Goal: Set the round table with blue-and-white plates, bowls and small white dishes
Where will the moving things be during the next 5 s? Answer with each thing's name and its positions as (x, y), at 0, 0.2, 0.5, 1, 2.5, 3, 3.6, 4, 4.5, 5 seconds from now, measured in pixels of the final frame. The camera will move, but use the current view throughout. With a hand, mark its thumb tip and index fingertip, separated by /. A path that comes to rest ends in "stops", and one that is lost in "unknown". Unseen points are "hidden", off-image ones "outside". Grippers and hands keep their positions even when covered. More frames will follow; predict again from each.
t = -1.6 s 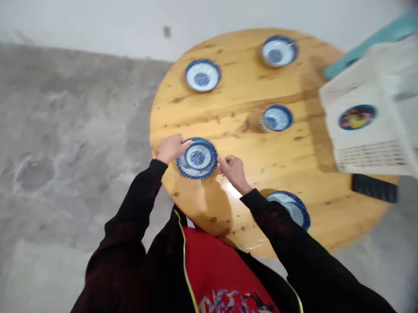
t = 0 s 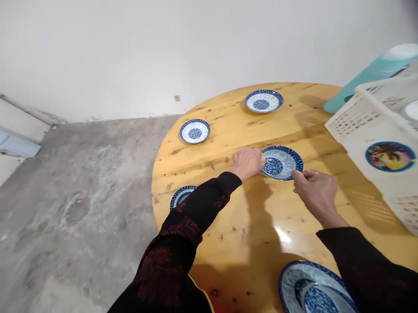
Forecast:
blue-and-white bowl: (280, 163) (271, 170) (260, 179) (167, 179) (199, 131) (199, 130) (198, 128) stops
blue-and-white bowl: hidden hidden (273, 162) (273, 162) (273, 162) (273, 162) (273, 162) (273, 162) (276, 164) (262, 147)
right hand: (295, 174)/(296, 185) (286, 182)/(288, 193) (273, 192)/(268, 201) (172, 189)/(170, 198) (197, 137)/(192, 141) (195, 137)/(189, 140) (195, 136)/(188, 137) (216, 140)/(207, 142) (265, 169)/(257, 168) (251, 154)/(245, 151)

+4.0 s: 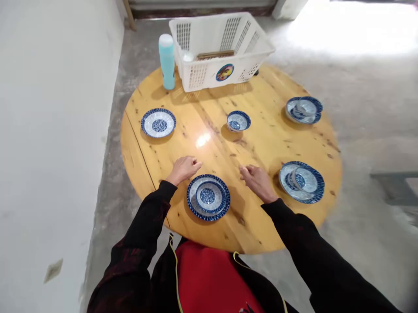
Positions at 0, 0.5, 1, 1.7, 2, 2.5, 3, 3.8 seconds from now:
blue-and-white bowl: (238, 122) (237, 124) (229, 130) (163, 122) (160, 124) (161, 125) (157, 122) (157, 122)
left hand: (199, 163)/(195, 172) (227, 127)/(223, 130) (219, 132)/(218, 135) (151, 122)/(151, 126) (149, 125)/(150, 129) (151, 122)/(152, 127) (129, 128)/(134, 133) (198, 252)/(200, 256)
right hand: (240, 167)/(242, 178) (244, 130)/(242, 136) (236, 138)/(234, 143) (172, 127)/(170, 133) (169, 130)/(168, 134) (170, 129)/(169, 135) (170, 160)/(174, 179) (244, 302)/(236, 303)

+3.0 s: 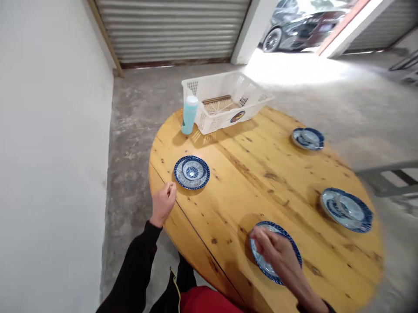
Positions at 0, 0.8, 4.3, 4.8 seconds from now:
left hand: (174, 186)/(178, 189) outside (346, 99)/(342, 100) (311, 88)/(308, 89)
right hand: (251, 227)/(257, 248) outside (333, 88)/(325, 95) unknown

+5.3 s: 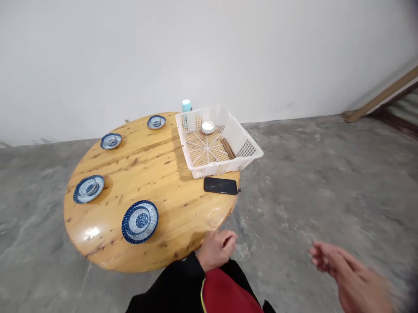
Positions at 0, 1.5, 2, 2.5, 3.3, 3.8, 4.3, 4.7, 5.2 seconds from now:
small white dish: (208, 126) hidden hidden (178, 132) (149, 166) (145, 165) (143, 158) (142, 158) (152, 177)
left hand: (231, 239)/(238, 243) (212, 162)/(216, 162) (207, 163)/(209, 162) (158, 156)/(161, 157) (144, 170)/(147, 170) (140, 169)/(143, 169) (138, 163)/(140, 161) (136, 162)/(136, 161) (133, 167)/(133, 171)

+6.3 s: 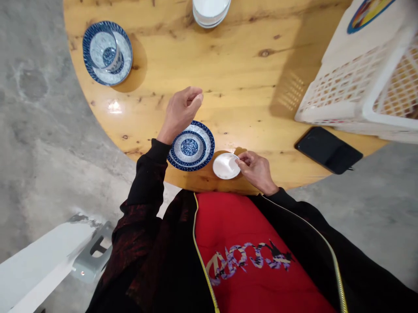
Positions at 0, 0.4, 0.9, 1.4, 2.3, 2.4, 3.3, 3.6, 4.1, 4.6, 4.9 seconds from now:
small white dish: (211, 6) (211, 6) (211, 6) (211, 6) (211, 6) (211, 6) (210, 10) (204, 58) (177, 121) (135, 119) (133, 108)
left hand: (199, 98)/(203, 99) (200, 96)/(204, 99) (203, 98)/(205, 104) (195, 99)/(202, 102) (183, 81)/(187, 80) (184, 51)/(188, 53) (191, 21)/(193, 28) (183, 67)/(185, 81) (160, 165)/(166, 169) (107, 190)/(116, 190) (81, 184)/(92, 184)
right hand: (235, 158)/(238, 162) (235, 153)/(239, 157) (238, 152)/(242, 157) (243, 183)/(247, 192) (241, 56)/(240, 66) (232, 29)/(232, 37) (221, 27)/(218, 22) (212, 67)/(213, 66) (187, 129)/(190, 130) (143, 128)/(141, 129) (135, 119)/(136, 116)

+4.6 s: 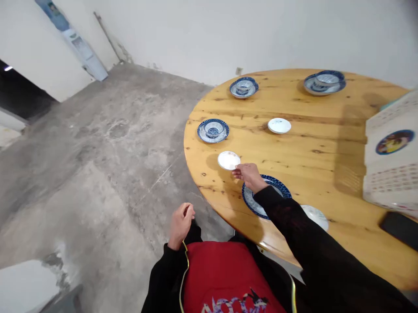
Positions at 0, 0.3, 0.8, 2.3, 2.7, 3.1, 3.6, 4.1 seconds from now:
small white dish: (229, 160) (223, 154) (223, 148) (223, 138) (223, 138) (223, 138) (223, 138) hidden
small white dish: (280, 125) (280, 125) (280, 125) (284, 126) (266, 120) (250, 115) (245, 112) (233, 101)
small white dish: hidden hidden hidden hidden hidden hidden (242, 112) (228, 101)
left hand: (191, 206)/(194, 210) (169, 193)/(172, 198) (174, 158)/(176, 162) (224, 104)/(221, 108) (240, 111)/(237, 114) (245, 113)/(244, 115) (239, 114)/(235, 114) (226, 102)/(223, 102)
right hand: (234, 167)/(236, 167) (224, 161)/(228, 158) (223, 157)/(226, 157) (280, 132)/(278, 133) unknown

